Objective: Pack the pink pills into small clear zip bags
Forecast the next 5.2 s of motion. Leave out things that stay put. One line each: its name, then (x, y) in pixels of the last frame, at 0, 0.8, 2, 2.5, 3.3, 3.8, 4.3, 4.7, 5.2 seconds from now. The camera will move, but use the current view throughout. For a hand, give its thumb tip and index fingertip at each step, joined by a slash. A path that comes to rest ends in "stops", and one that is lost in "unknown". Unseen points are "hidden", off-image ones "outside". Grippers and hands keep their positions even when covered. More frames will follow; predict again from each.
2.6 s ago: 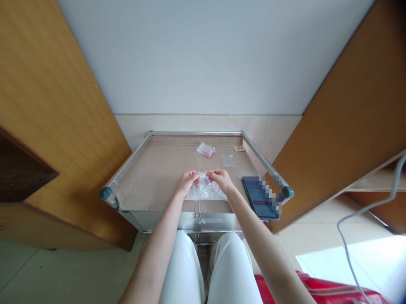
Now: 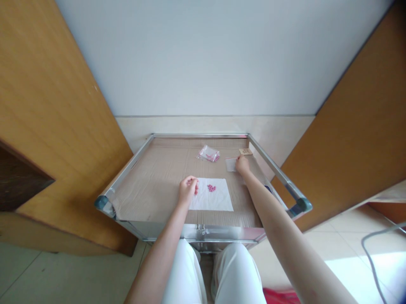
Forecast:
small clear zip bag: (209, 153) (209, 153) (209, 150) (204, 156) (198, 188) (198, 191) (197, 192) (200, 189) (199, 188)
left hand: (197, 181)/(198, 183) (196, 181)/(198, 183) (197, 180)/(198, 182) (191, 167)/(191, 163) (200, 177)/(200, 180) (202, 182)/(201, 185) (204, 188)/(203, 180) (211, 194)/(204, 174) (209, 193)/(204, 177)
right hand: (238, 160)/(238, 159) (232, 155)/(232, 152) (216, 150)/(217, 150) (214, 162)/(214, 162) (207, 174)/(206, 177) (208, 181)/(205, 181) (207, 188)/(203, 189) (205, 187)/(198, 182) (204, 189)/(199, 182)

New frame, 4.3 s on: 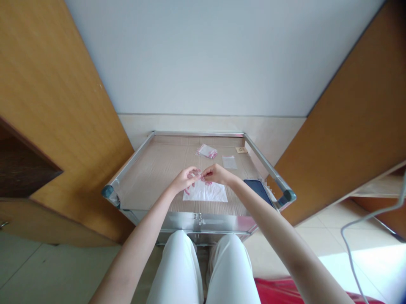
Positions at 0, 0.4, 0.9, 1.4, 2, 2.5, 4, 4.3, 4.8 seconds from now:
small clear zip bag: (195, 182) (198, 179) (197, 178) (197, 177) (203, 179) (204, 180) (204, 179) (204, 179) (201, 172)
left hand: (201, 179)/(201, 173) (207, 185)/(202, 166) (206, 184)/(202, 169) (204, 183)/(200, 169) (205, 187)/(204, 175) (206, 188)/(205, 177) (204, 189)/(207, 176) (205, 188)/(209, 177) (205, 175)/(207, 168)
right hand: (204, 179)/(201, 180) (202, 178)/(196, 174) (202, 180)/(197, 174) (204, 178)/(201, 175) (214, 168)/(208, 168) (212, 170)/(206, 171) stops

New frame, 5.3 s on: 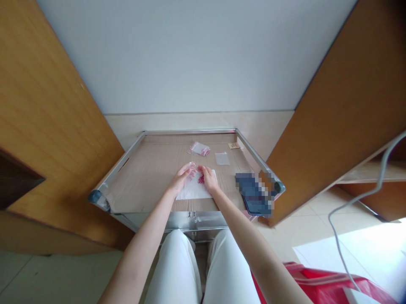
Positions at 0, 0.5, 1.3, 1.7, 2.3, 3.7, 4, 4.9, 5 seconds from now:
small clear zip bag: (189, 171) (185, 170) (192, 176) (192, 179) (192, 180) (194, 179) (195, 178) (202, 165) (210, 160)
left hand: (190, 169)/(194, 164) (178, 167)/(190, 165) (190, 171)/(193, 171) (192, 173)/(192, 173) (193, 174)/(193, 175) (192, 174)/(193, 176) (192, 174)/(192, 177) (186, 168)/(189, 169) (185, 168)/(188, 169)
right hand: (204, 167)/(198, 168) (194, 166)/(192, 164) (198, 166)/(199, 170) (196, 171)/(198, 174) (195, 174)/(197, 177) (198, 172)/(200, 176) (199, 172)/(201, 176) (209, 166)/(210, 169) (215, 159)/(216, 162)

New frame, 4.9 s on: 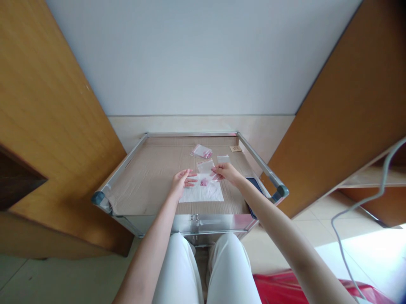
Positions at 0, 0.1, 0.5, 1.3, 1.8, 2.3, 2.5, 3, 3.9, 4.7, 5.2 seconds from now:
small clear zip bag: (206, 168) (214, 162) (224, 157) (225, 161) stops
small clear zip bag: (202, 151) (202, 151) (202, 151) (202, 151) (202, 151) (200, 148) (201, 149) (198, 153) (197, 174) (196, 179) (194, 183)
left hand: (190, 171)/(192, 171) (189, 171)/(191, 172) (190, 172)/(193, 173) (190, 172)/(193, 174) (188, 171)/(189, 173) (188, 171)/(189, 173) (188, 171)/(189, 173) (186, 169)/(185, 167) (194, 177)/(193, 178) (193, 173)/(194, 176) (195, 175)/(195, 176)
right hand: (213, 169)/(214, 172) (219, 162)/(220, 165) (229, 156)/(230, 157) (230, 157)/(231, 156) (206, 152)/(208, 148) (207, 151)/(208, 149) (207, 151)/(207, 151) (202, 158)/(203, 161) (204, 167)/(202, 168) (201, 172)/(198, 174) (198, 177)/(197, 179)

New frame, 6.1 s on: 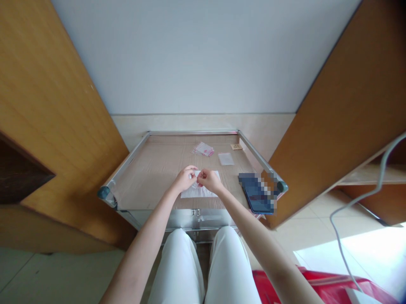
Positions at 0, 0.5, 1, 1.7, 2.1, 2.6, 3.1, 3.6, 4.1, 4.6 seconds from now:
left hand: (195, 177)/(195, 181) (193, 176)/(192, 181) (196, 173)/(197, 178) (201, 188)/(200, 171) (201, 188)/(201, 171) (201, 187)/(201, 172) (200, 185)/(199, 172) (200, 186)/(200, 174) (203, 186)/(203, 176) (204, 185)/(202, 176)
right hand: (200, 180)/(199, 180) (202, 178)/(201, 177) (196, 180)/(193, 181) (197, 182)/(194, 177) (198, 183)/(195, 178) (201, 183)/(194, 177) (213, 164)/(207, 164) (210, 167)/(203, 167) (208, 168)/(201, 169) (207, 168)/(200, 171)

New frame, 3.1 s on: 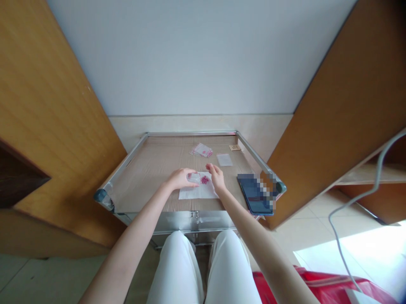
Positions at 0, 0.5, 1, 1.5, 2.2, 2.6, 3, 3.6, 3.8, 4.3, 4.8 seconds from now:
left hand: (198, 186)/(197, 174) (198, 187)/(199, 176) (201, 187)/(201, 177) (202, 187)/(201, 177) (205, 184)/(199, 177) (203, 185)/(199, 177) (199, 186)/(201, 174) (198, 181)/(200, 170) (197, 181)/(199, 170) (202, 177)/(199, 165) (202, 177)/(195, 166)
right hand: (211, 165)/(205, 165) (208, 168)/(201, 169) (207, 169)/(200, 170) (205, 169)/(198, 172) (206, 169)/(199, 172) (206, 169)/(199, 173) (208, 168)/(199, 171) (210, 168)/(202, 169) (211, 167)/(203, 169) (215, 166)/(208, 167) (215, 165)/(207, 166)

